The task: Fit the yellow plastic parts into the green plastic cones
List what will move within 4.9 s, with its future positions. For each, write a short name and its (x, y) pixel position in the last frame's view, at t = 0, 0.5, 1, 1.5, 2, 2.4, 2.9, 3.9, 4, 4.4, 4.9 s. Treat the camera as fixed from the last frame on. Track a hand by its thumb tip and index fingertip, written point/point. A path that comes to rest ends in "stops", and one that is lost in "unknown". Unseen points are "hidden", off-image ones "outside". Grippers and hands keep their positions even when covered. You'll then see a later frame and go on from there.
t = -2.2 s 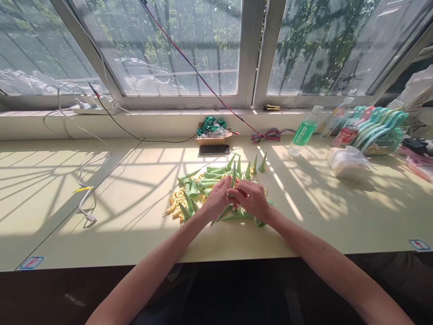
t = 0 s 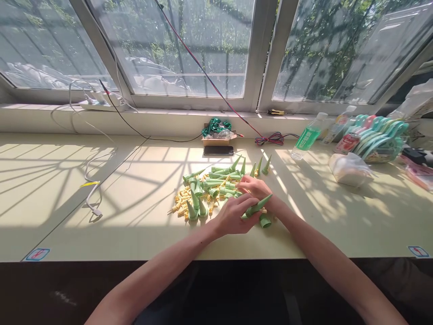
green plastic cone: (258, 206) (259, 208) (255, 197) (243, 186) (228, 171) (237, 179) (231, 174) stops
left hand: (260, 215)/(262, 210) (262, 216)/(263, 213) (257, 206)/(259, 201) (248, 194)/(247, 174) (236, 180)/(239, 172) (247, 189)/(247, 176) (242, 185)/(242, 174) (243, 185)/(244, 175) stops

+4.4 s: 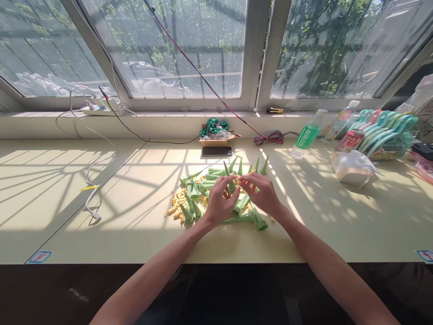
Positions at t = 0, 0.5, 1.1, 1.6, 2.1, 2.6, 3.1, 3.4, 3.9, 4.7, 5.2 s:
right hand: (242, 184)/(237, 182) (241, 185)/(237, 182) (241, 184)/(239, 184) (241, 184)/(239, 184) (241, 183)/(242, 188) (240, 183)/(252, 194) (240, 185)/(241, 186) (241, 185)/(240, 187) (240, 184)/(252, 194) (240, 185)/(242, 188) (240, 186)/(241, 186)

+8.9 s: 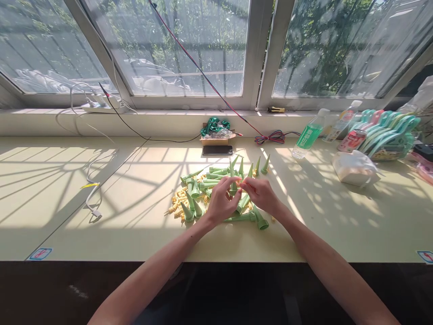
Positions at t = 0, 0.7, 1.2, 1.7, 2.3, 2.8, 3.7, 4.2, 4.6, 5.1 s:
green plastic cone: (233, 176) (230, 176) (230, 176) (231, 176) (232, 177) (233, 178) (243, 187) (264, 205) stops
yellow plastic part: (239, 182) (239, 180) (239, 180) (240, 182) (241, 182) (242, 183) (250, 173) hidden hidden hidden
left hand: (240, 191)/(243, 181) (239, 188)/(241, 178) (239, 188)/(241, 179) (241, 189)/(242, 180) (241, 190)/(244, 181) (241, 190)/(240, 175) (245, 195)/(245, 183) (246, 193)/(246, 188) (253, 205)/(251, 210) (254, 210)/(252, 215)
right hand: (241, 184)/(248, 193) (244, 181)/(241, 183) (243, 182)/(242, 186) (244, 182)/(244, 189) (244, 181)/(249, 192) (244, 181)/(251, 192) (251, 175)/(249, 176) (265, 166)/(265, 170) stops

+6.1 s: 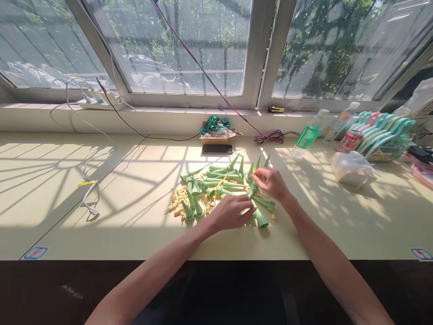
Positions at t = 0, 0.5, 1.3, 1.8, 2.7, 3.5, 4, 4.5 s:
green plastic cone: hidden hidden hidden hidden (253, 209) (254, 219) (250, 209) (244, 181)
left hand: (253, 208)/(248, 215) (253, 207)/(246, 214) (254, 203)/(248, 210) (245, 189)/(243, 186) (258, 211)/(250, 214) (260, 220)/(253, 218) (255, 212)/(251, 212) (243, 189)/(232, 192)
right hand: (253, 176)/(255, 180) (251, 182)/(253, 184) (249, 178)/(251, 184) (245, 179)/(248, 188) (241, 178)/(242, 183) (224, 172)/(224, 178) (231, 164)/(232, 170) (231, 155)/(230, 162)

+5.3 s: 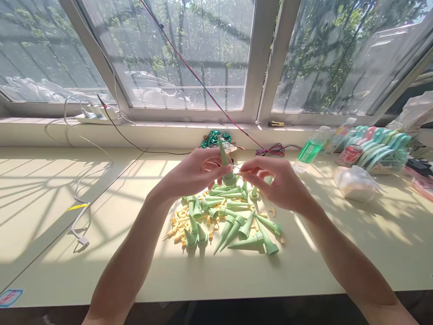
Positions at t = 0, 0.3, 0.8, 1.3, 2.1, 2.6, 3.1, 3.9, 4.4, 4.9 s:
green plastic cone: (225, 162) (227, 164) (227, 165) (230, 165) (230, 160) (231, 186) (229, 192) (235, 192) (235, 193) (242, 191)
yellow plastic part: (238, 173) (238, 173) (237, 173) (238, 171) (239, 169) (238, 194) (237, 198) (241, 200) (243, 202) (244, 203)
left hand: (238, 170)/(231, 174) (240, 170)/(234, 174) (239, 172)/(234, 174) (241, 171)/(237, 172) (242, 167)/(238, 166) (238, 193)/(235, 192) (238, 202)/(234, 200) (241, 204)/(237, 202) (238, 206)/(239, 203) (238, 206)/(240, 205)
right hand: (244, 173)/(239, 175) (242, 173)/(238, 176) (241, 174)/(237, 176) (239, 172)/(238, 173) (238, 177)/(240, 168) (241, 198)/(239, 193) (242, 207)/(238, 200) (244, 206)/(241, 201) (246, 204)/(243, 201) (247, 203)/(246, 207)

